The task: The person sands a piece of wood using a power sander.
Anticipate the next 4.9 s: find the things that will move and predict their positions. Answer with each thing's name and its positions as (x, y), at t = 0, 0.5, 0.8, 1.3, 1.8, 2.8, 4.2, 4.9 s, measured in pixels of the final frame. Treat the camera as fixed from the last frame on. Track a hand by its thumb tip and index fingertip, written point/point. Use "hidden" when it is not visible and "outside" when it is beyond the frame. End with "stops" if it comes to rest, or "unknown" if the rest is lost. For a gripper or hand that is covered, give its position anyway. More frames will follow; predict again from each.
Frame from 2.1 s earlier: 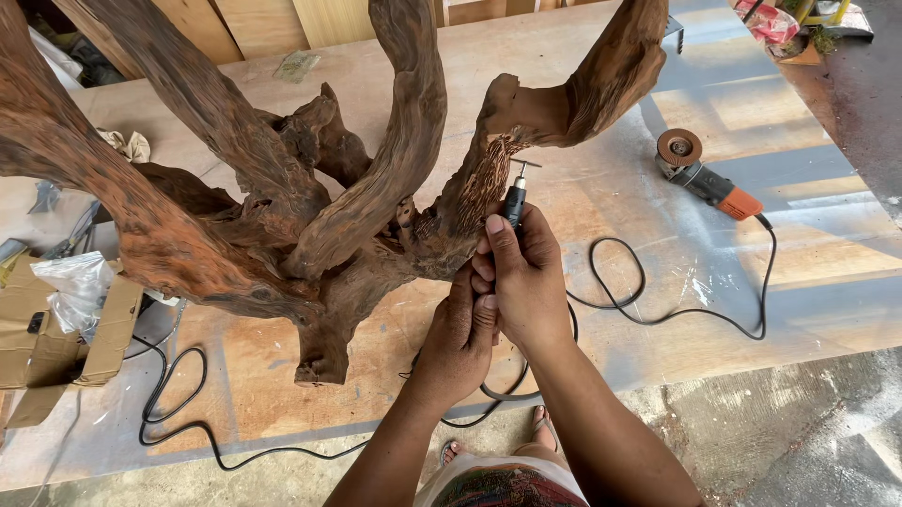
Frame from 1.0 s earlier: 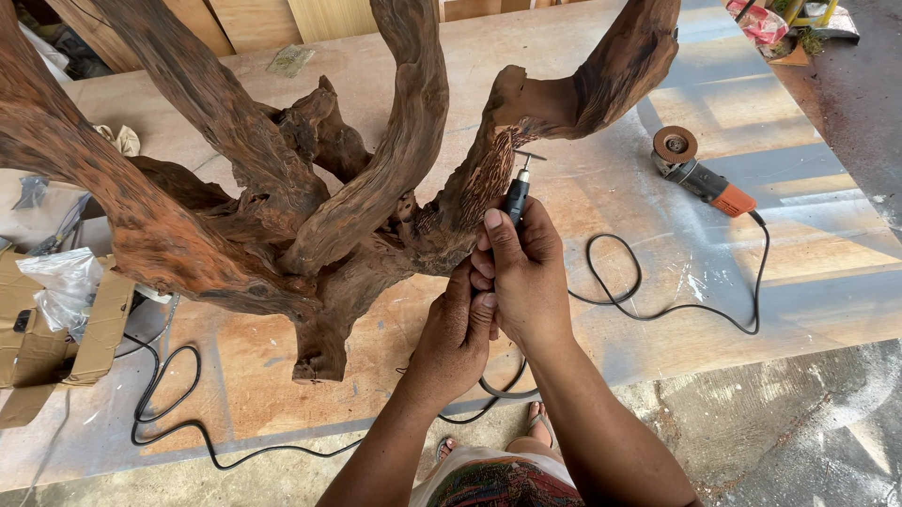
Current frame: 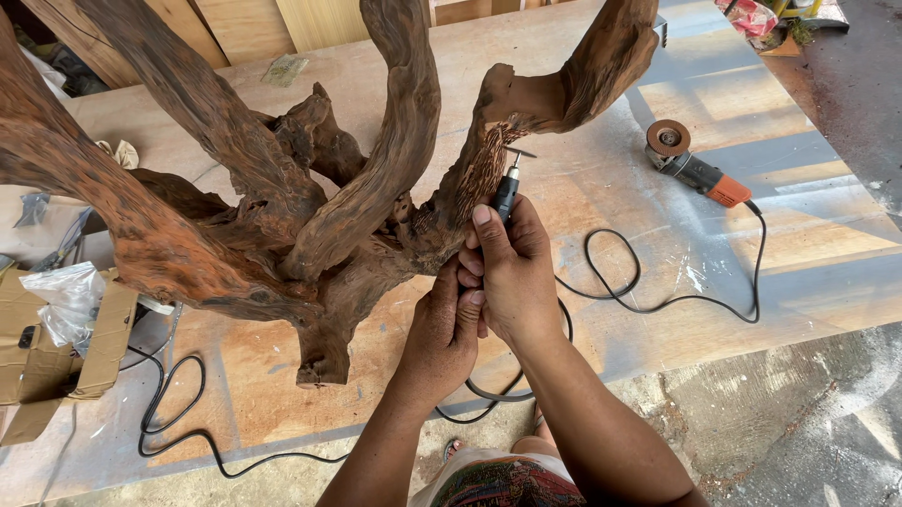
black rotary tool handpiece with disc: (505, 196) (500, 195) (517, 187) (507, 192) (511, 192) (514, 194) (495, 200) (537, 197)
left hand: (475, 283)/(480, 280) (469, 285)/(476, 280) (489, 273)/(495, 272) (484, 281)/(482, 248) (485, 270)/(495, 265) (497, 270)/(502, 261) (451, 284)/(462, 254) (456, 248)/(419, 186)
right hand: (482, 205)/(476, 209) (476, 206)/(470, 209) (497, 199)/(487, 193) (485, 205)/(485, 205) (487, 208)/(478, 203) (491, 210)/(485, 205) (473, 207)/(464, 206) (531, 205)/(526, 183)

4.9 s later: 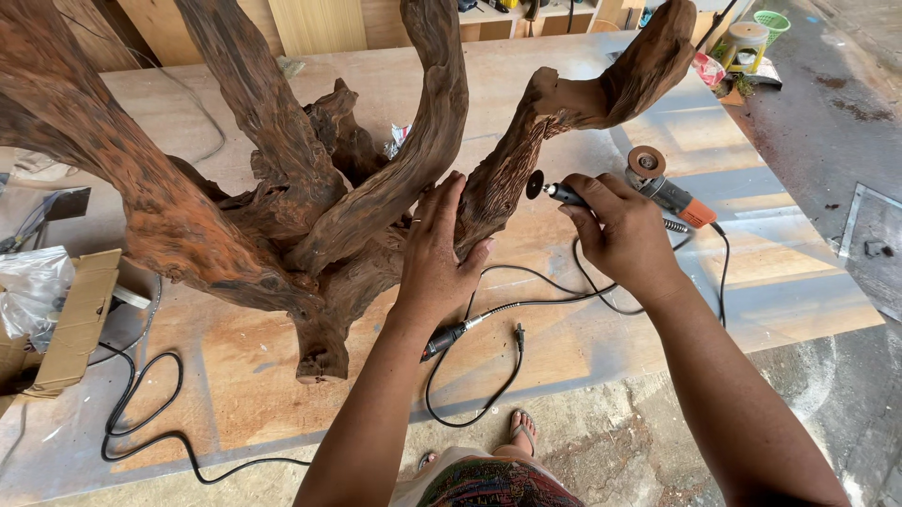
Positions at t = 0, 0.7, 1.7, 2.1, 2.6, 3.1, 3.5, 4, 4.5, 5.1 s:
left hand: (489, 239)/(463, 177) (488, 222)/(468, 171) (488, 221)/(468, 172) (578, 241)/(550, 195) (570, 204)/(570, 185) (571, 200)/(570, 179) (570, 198)/(569, 177) (574, 199)/(568, 171) (578, 199)/(576, 177) (568, 203)/(572, 185)
right hand: (563, 201)/(559, 181) (562, 187)/(559, 169) (557, 186)/(553, 168) (548, 205)/(544, 186) (554, 185)/(545, 170) (551, 186)/(546, 170) (551, 187)/(547, 171) (558, 183)/(554, 169) stops

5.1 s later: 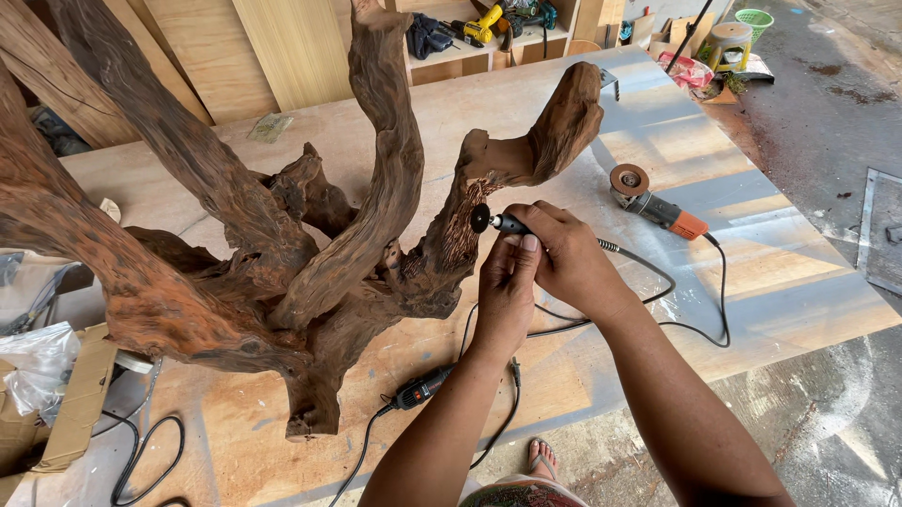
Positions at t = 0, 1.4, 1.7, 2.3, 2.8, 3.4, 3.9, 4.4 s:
black rotary tool handpiece with disc: (516, 228) (505, 235) (506, 231) (507, 232) (515, 222) (515, 221) (519, 220) (523, 211)
left hand: (528, 245)/(532, 226) (517, 253)/(522, 235) (516, 249)/(520, 230) (523, 248)/(527, 231) (529, 240)/(533, 220) (528, 237)/(529, 213) (534, 242)/(533, 218) (540, 232)/(538, 207)

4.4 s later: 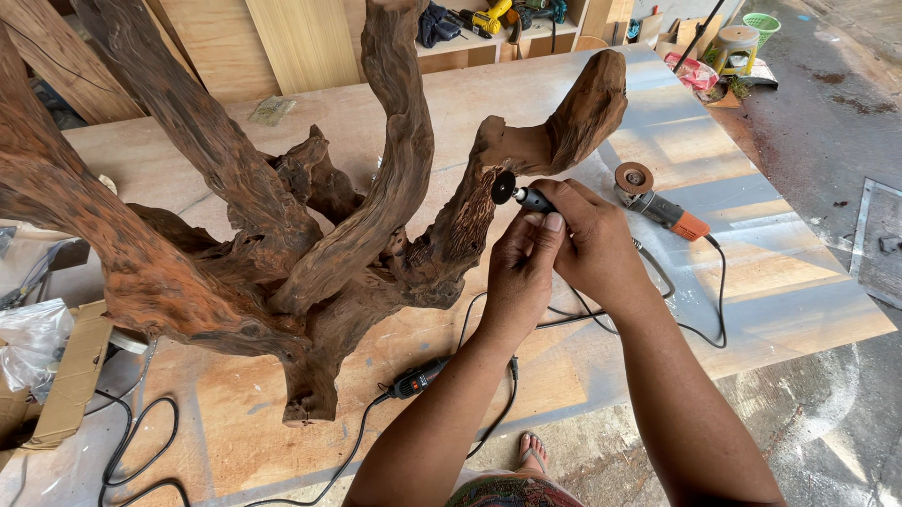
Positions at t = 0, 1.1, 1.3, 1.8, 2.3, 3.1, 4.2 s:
black rotary tool handpiece with disc: (537, 201) (541, 199) (539, 200) (536, 200) (537, 198) (577, 269) (577, 244)
left hand: (552, 224)/(551, 198) (554, 219)/(551, 192) (551, 221)/(548, 194) (550, 221)/(547, 194) (550, 220)/(549, 194) (476, 262)/(473, 240) (473, 201)/(455, 172)
right hand: (540, 210)/(525, 189) (533, 206)/(530, 184) (533, 207)/(528, 187) (531, 206)/(524, 188) (531, 203)/(526, 186) (564, 273)/(555, 254) (571, 252)/(566, 241)

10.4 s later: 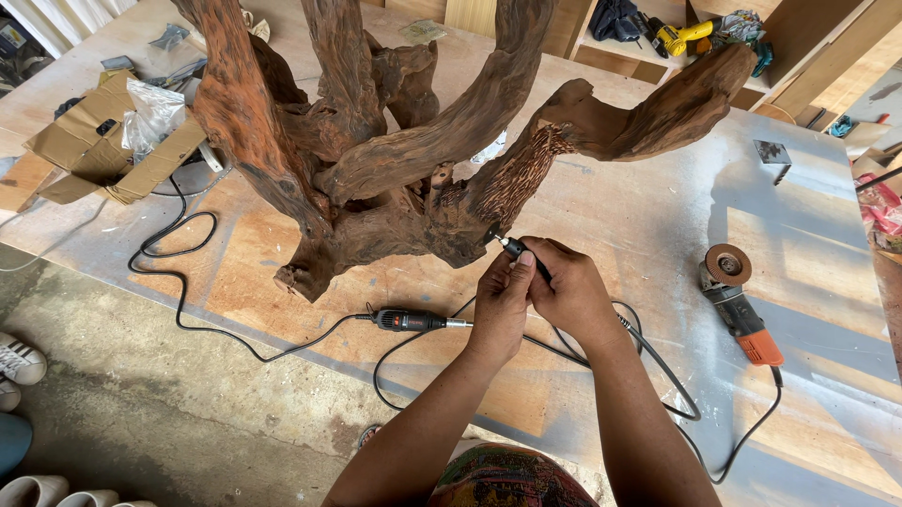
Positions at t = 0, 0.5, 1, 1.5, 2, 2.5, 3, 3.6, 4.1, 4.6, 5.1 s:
black rotary tool handpiece with disc: (521, 253) (522, 252) (526, 252) (530, 253) (498, 249) (506, 244) (506, 245) (507, 242) (519, 239) (476, 268) (495, 267)
left hand: (527, 254)/(536, 244) (527, 252)/(535, 244) (531, 254)/(540, 247) (530, 258)/(539, 248) (505, 248)/(517, 241) (513, 245)/(524, 238) (514, 249)/(525, 244) (514, 243)/(527, 239) (522, 244)/(532, 238) (485, 274)/(494, 266) (502, 272)/(513, 266)
right hand: (530, 263)/(514, 246) (532, 262)/(515, 243) (534, 260)/(517, 242) (536, 259)/(518, 241) (508, 261)/(490, 247) (514, 253)/(496, 240) (512, 254)/(495, 242) (513, 251)/(498, 238) (523, 247)/(509, 235) (486, 274)/(468, 268) (503, 277)/(486, 264)

